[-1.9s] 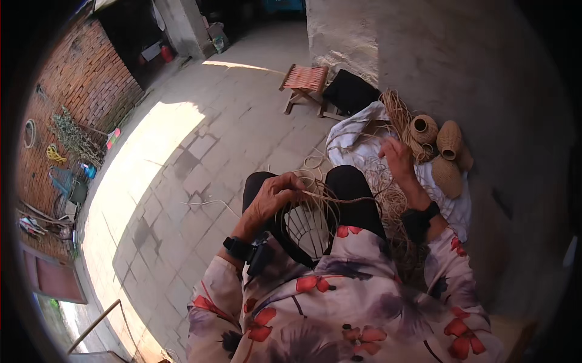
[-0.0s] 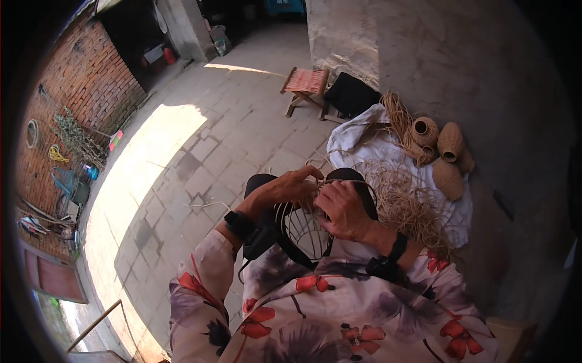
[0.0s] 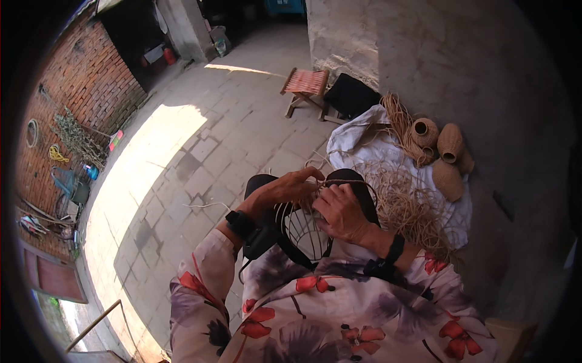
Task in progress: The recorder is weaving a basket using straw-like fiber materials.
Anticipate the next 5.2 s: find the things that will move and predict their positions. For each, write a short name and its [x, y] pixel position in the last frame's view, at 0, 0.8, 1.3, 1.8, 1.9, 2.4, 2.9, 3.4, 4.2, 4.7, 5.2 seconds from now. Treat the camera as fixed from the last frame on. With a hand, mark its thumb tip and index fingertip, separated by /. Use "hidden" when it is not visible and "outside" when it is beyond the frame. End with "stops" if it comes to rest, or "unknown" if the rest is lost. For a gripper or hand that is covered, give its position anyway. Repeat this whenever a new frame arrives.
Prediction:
long twisted straw weaving cord: [356, 181] [355, 173] [436, 133] [350, 216] [367, 190] [371, 212] [372, 210] [367, 184] [386, 187] [368, 210] [358, 212]
left hand: [317, 189]/[320, 181] [312, 203]/[315, 187] [310, 196]/[309, 186] [308, 191]/[306, 173] [307, 189]/[305, 170] [309, 184]/[305, 166] [307, 180]/[306, 168] [329, 194]/[337, 180] [307, 190]/[304, 193] [305, 198]/[301, 194] [304, 201]/[303, 195]
right hand: [322, 211]/[320, 202] [323, 207]/[324, 201] [478, 136]/[479, 129] [363, 221]/[365, 219] [411, 191]/[412, 191] [438, 176]/[441, 172] [399, 184]/[403, 186] [321, 202]/[319, 200] [434, 186]/[434, 191] [442, 223]/[448, 220] [334, 176]/[333, 167]

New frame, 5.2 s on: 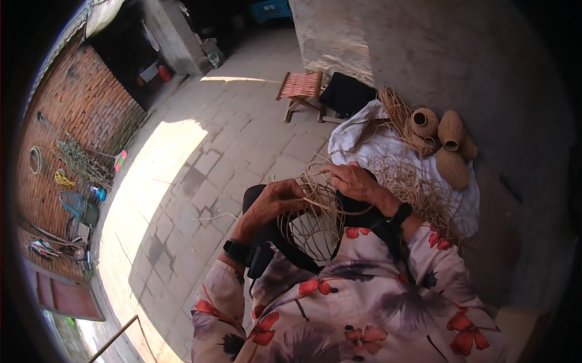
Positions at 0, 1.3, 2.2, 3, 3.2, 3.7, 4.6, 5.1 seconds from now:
long twisted straw weaving cord: [359, 212] [362, 224] [347, 157] [317, 162] [321, 164] [330, 172] [321, 195] [411, 168]
left hand: [304, 206]/[301, 200] [307, 202]/[303, 203] [308, 198]/[302, 196] [312, 195]/[304, 193] [316, 193]/[313, 193] [313, 199]/[310, 196] [311, 210]/[307, 203] [305, 207]/[300, 200]
right hand: [332, 178]/[330, 169] [356, 161]/[357, 160] [331, 187]/[330, 186] [320, 208]/[323, 200] [316, 220]/[317, 210] [317, 211]/[319, 206] [326, 200]/[326, 209] [526, 114]/[516, 133]

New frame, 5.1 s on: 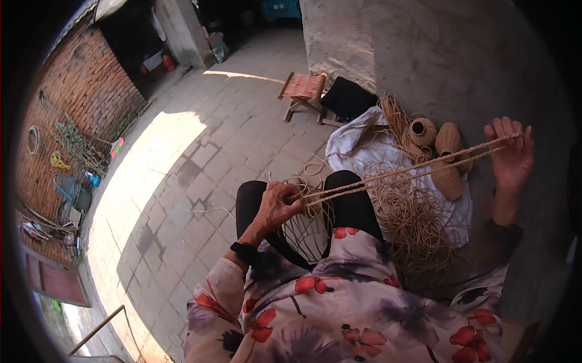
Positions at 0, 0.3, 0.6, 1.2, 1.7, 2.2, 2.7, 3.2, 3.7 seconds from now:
partly woven open-ribbed basket: [306, 221] [307, 220] [307, 221] [307, 218] [313, 217] [308, 214] [309, 222] [309, 222] [321, 191]
long twisted straw weaving cord: [409, 172] [360, 216] [336, 218] [342, 212] [365, 193] [327, 182] [329, 175] [340, 183] [380, 150]
left hand: [302, 204]/[298, 197] [305, 195]/[302, 188] [302, 194]/[300, 178] [299, 191]/[293, 174] [301, 189]/[291, 172] [315, 160]/[318, 154] [301, 197]/[299, 192] [304, 204]/[301, 199] [328, 177]/[326, 172]
right hand: [522, 128]/[512, 145] [406, 169]/[406, 161] [351, 223]/[354, 225] [351, 203]/[352, 193] [473, 165]/[470, 168] [339, 193]/[335, 190] [314, 189]/[308, 193] [366, 157]/[354, 153] [464, 155]/[430, 126]

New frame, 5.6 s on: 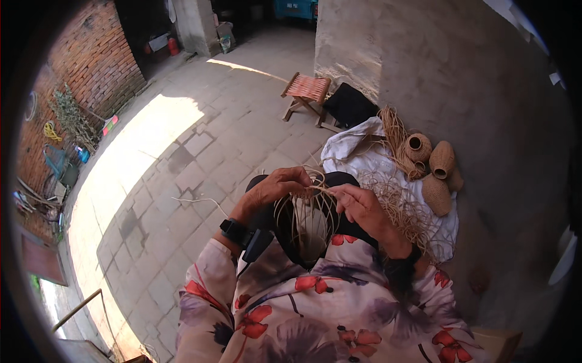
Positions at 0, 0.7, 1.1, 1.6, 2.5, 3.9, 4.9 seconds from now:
partly woven open-ribbed basket: [307, 216] [310, 215] [310, 216] [307, 215] [305, 216] [252, 152] [310, 217]
long twisted straw weaving cord: [326, 191] [335, 190] [332, 188] [320, 185] hidden [319, 164] [343, 196]
left hand: [304, 191]/[307, 188] [313, 193]/[308, 191] [310, 191]/[303, 189] [313, 192]/[307, 191] [317, 188]/[313, 191] [229, 140]/[224, 143] [306, 202]/[300, 199]
right hand: [340, 198]/[333, 196] [335, 192]/[342, 192] [333, 192]/[337, 187] [322, 195]/[325, 189] [318, 202]/[322, 199] [384, 200]/[388, 190] [330, 206]/[332, 190]

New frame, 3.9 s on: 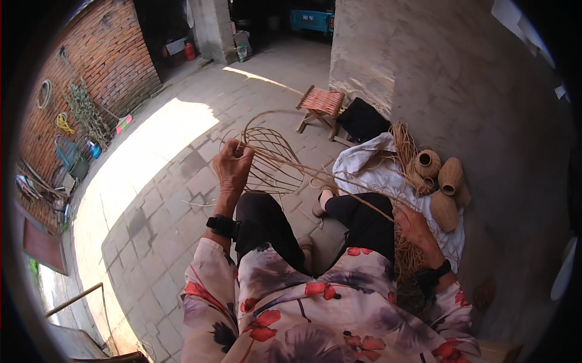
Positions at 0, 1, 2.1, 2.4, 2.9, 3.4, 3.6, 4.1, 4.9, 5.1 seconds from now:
partly woven open-ribbed basket: [269, 162] [322, 227] [324, 228] [323, 228] [325, 224] stops
long twisted straw weaving cord: [332, 177] [355, 208] [329, 202] [324, 199] [352, 186] [422, 193] [391, 179] [341, 203] [337, 214] [342, 210]
left hand: [248, 149]/[242, 151] [319, 213]/[314, 209] [320, 207]/[320, 206] [321, 214]/[319, 205] [323, 210]/[321, 206] [320, 206]/[319, 203] [319, 206]/[319, 201] [316, 209]/[322, 205] [323, 207]/[319, 203] [321, 205]/[317, 201]
right hand: [394, 214]/[397, 204] [342, 217]/[344, 202] [329, 208]/[331, 204] [323, 204]/[327, 202] [371, 170]/[373, 166] [523, 177]/[521, 178] [458, 200]/[470, 183] [353, 187]/[355, 189] [337, 227]/[337, 224] [347, 215]/[351, 215]

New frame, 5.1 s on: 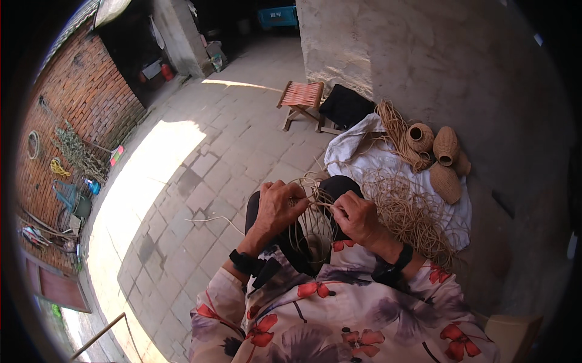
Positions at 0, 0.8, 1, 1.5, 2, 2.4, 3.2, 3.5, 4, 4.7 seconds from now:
partly woven open-ribbed basket: [313, 219] [313, 220] [309, 221] [308, 222] [306, 223] [307, 222] [313, 224] [315, 223] [308, 216] [274, 185]
long twisted straw weaving cord: [327, 205] [318, 200] [330, 201] [322, 208] [365, 218] [370, 218] [367, 204] [345, 198] [356, 194] [372, 175]
left hand: [305, 203]/[301, 200] [305, 202]/[301, 198] [304, 203]/[299, 200] [309, 198]/[304, 192] [316, 199]/[312, 193] [317, 200]/[316, 194] [322, 202]/[320, 194] [321, 203]/[320, 196] [302, 191]/[296, 186] [261, 170]/[256, 167]
right hand: [334, 209]/[338, 209] [320, 202]/[323, 197] [327, 204]/[332, 199] [322, 211]/[324, 203] [317, 215]/[323, 212] [321, 217]/[326, 211] [326, 209]/[331, 204] [334, 208]/[337, 219] [322, 197]/[323, 209] [457, 174]/[456, 174]

